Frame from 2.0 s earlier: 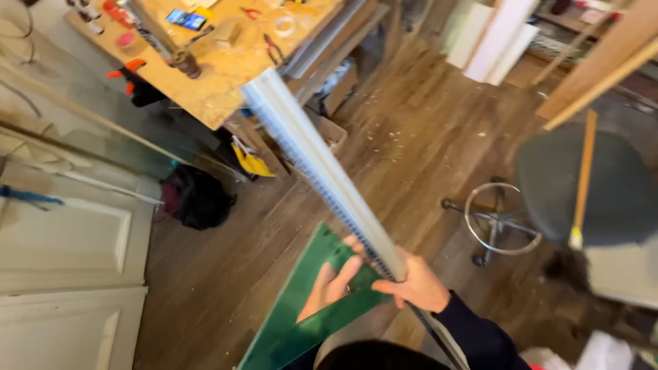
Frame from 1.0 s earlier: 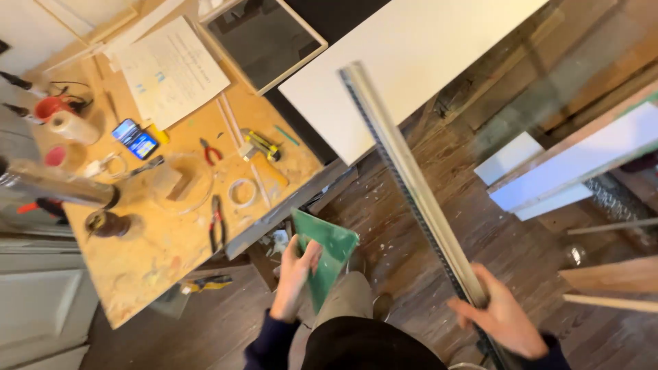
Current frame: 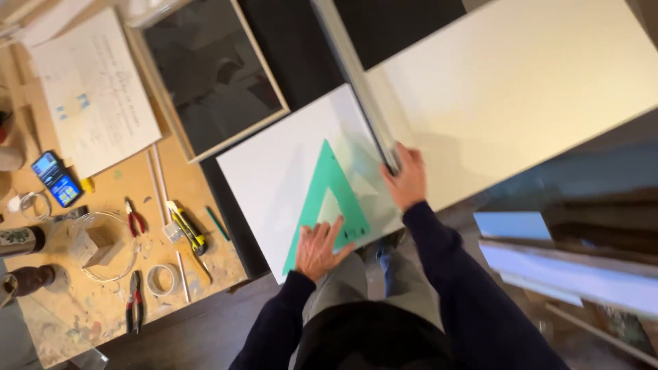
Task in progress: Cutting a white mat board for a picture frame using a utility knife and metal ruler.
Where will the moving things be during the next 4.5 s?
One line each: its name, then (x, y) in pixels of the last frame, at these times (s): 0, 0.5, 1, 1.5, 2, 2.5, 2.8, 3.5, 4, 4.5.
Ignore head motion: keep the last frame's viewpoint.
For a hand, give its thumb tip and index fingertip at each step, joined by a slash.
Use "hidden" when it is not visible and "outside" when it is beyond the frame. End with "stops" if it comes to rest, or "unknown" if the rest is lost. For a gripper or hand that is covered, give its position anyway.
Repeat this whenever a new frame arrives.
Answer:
long metal ruler: (357, 87) (377, 89) (488, 202) stops
green triangular set square: (327, 211) (336, 184) (323, 194) stops
wooden plank with green paint streaks: outside outside outside outside outside outside (614, 349) (545, 336) (612, 363) (600, 178)
long white mat offcut strip: (576, 275) (576, 275) (576, 275) (572, 268) (549, 289) (554, 317) (577, 306) (602, 281) (617, 286) (617, 286)
left hand: (353, 245)/(340, 217) (341, 218)/(334, 196) (530, 277)/(543, 245) outside outside outside outside outside outside outside
right hand: (383, 169)/(400, 147) (383, 158)/(404, 133) outside outside (651, 359)/(657, 352) outside outside outside outside (572, 348)/(570, 337)

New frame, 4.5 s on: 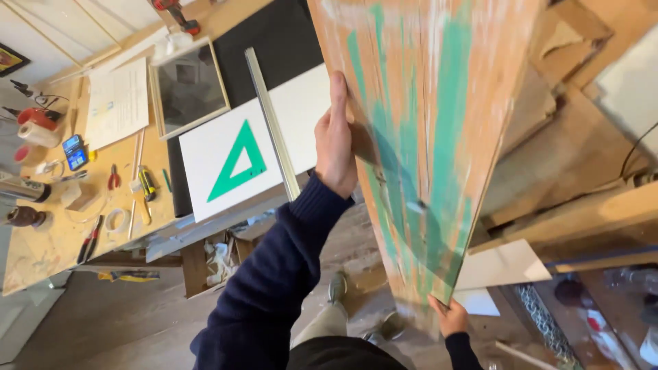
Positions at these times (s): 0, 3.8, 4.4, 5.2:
wooden plank with green paint streaks: (422, 144) (394, 250) (357, 229) hidden
large white mat board: (288, 128) (356, 122) (345, 119) (338, 118)
left hand: (336, 82)/(364, 86) (332, 152)/(334, 152) (336, 153)/(341, 152) (333, 158)/(337, 156)
right hand: (430, 298)/(434, 294) (423, 289)/(434, 298) (360, 177)/(369, 187) unknown

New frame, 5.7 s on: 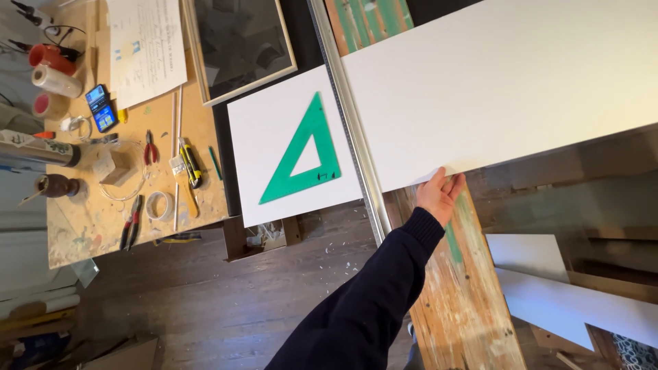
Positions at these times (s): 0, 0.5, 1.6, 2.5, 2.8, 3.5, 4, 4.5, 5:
long metal ruler: (350, 115) (350, 115) (350, 115) (336, 100) (344, 97) stops
green triangular set square: (307, 156) (307, 156) (304, 152) (316, 134) (322, 122) (320, 117) (319, 117) (316, 123) (313, 133)
wooden plank with green paint streaks: hidden (443, 233) (435, 203) stops
large white mat board: (452, 98) (443, 101) (406, 117) stops
left hand: (441, 169)/(445, 167) (439, 171)/(444, 167) (298, 184)/(286, 169) (309, 121)/(306, 108) (314, 106)/(311, 92) (318, 143)/(312, 124) (318, 142)/(311, 127) (314, 138)/(313, 110) (306, 130)/(302, 106)

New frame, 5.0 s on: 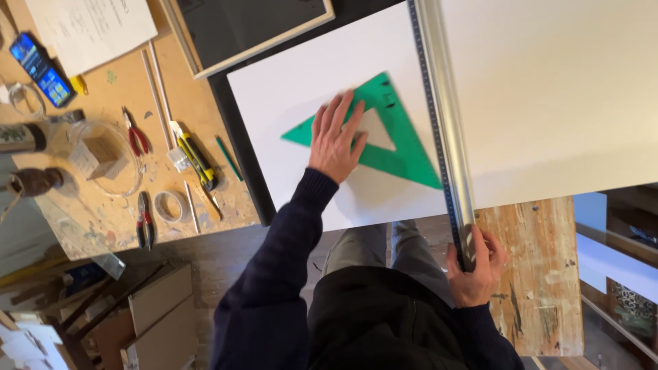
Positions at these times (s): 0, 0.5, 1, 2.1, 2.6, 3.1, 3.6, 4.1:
long metal ruler: (442, 108) (438, 92) (438, 71) (448, 80) (449, 74) (430, 34) (421, 16) (424, 21)
green triangular set square: (370, 131) (377, 89) (375, 63) (382, 67) (385, 62) (373, 46) (367, 43) (364, 40)
left hand: (363, 134)/(360, 102) (381, 67)/(379, 36) (383, 38)/(378, 6) (393, 34)/outside (389, 41)/outside (369, 36)/outside (368, 39)/outside (376, 28)/outside
right hand: (453, 247)/(474, 228) (450, 233)/(481, 210) (441, 221)/(467, 194) (453, 223)/(474, 202) (461, 218)/(485, 194) (412, 118)/(422, 77) (415, 120)/(424, 86) (412, 122)/(422, 83)

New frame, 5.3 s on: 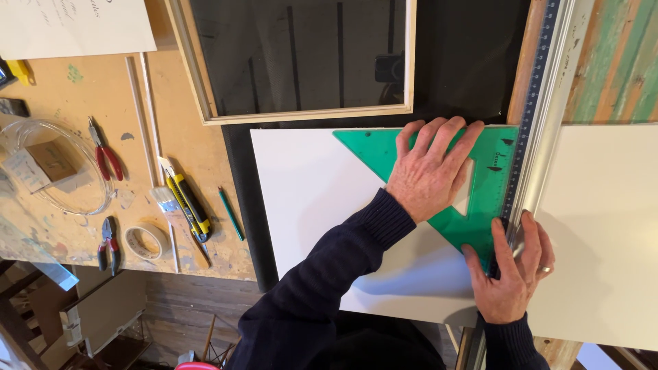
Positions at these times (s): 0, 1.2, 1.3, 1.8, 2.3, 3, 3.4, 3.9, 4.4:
long metal ruler: (531, 175) (521, 180) (520, 180) (523, 180) (524, 183) (523, 196) (526, 190) stops
green triangular set square: (449, 177) (466, 180) (466, 179) (468, 182) (467, 185) (462, 187) (451, 183) stops
left hand: (468, 162)/(479, 123) (478, 160)/(493, 123) (477, 159)/(494, 123) (480, 161)/(494, 124) (480, 161)/(494, 128) (478, 165)/(495, 131) (464, 164)/(477, 125) (470, 164)/(485, 123) (465, 161)/(479, 120)
right hand: (467, 250)/(493, 225) (472, 252)/(501, 223) (473, 250)/(503, 222) (475, 250)/(506, 224) (476, 251)/(507, 226) (488, 258)/(509, 231) (479, 255)/(497, 230) stops

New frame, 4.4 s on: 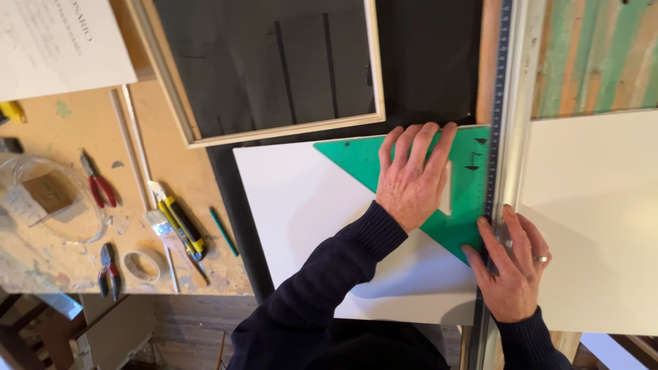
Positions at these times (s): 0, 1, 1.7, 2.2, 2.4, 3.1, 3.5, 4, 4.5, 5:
left hand: (439, 161)/(445, 122) (401, 164)/(400, 129) (403, 164)/(402, 130) (398, 165)/(394, 129) (399, 165)/(395, 131) (406, 163)/(405, 129) (406, 164)/(408, 128) stops
right hand: (467, 250)/(480, 223) (463, 249)/(478, 222) (467, 249)/(482, 223) (465, 252)/(477, 226) (465, 252)/(478, 226) (468, 248)/(482, 221) (469, 250)/(512, 210) (468, 246)/(498, 214) stops

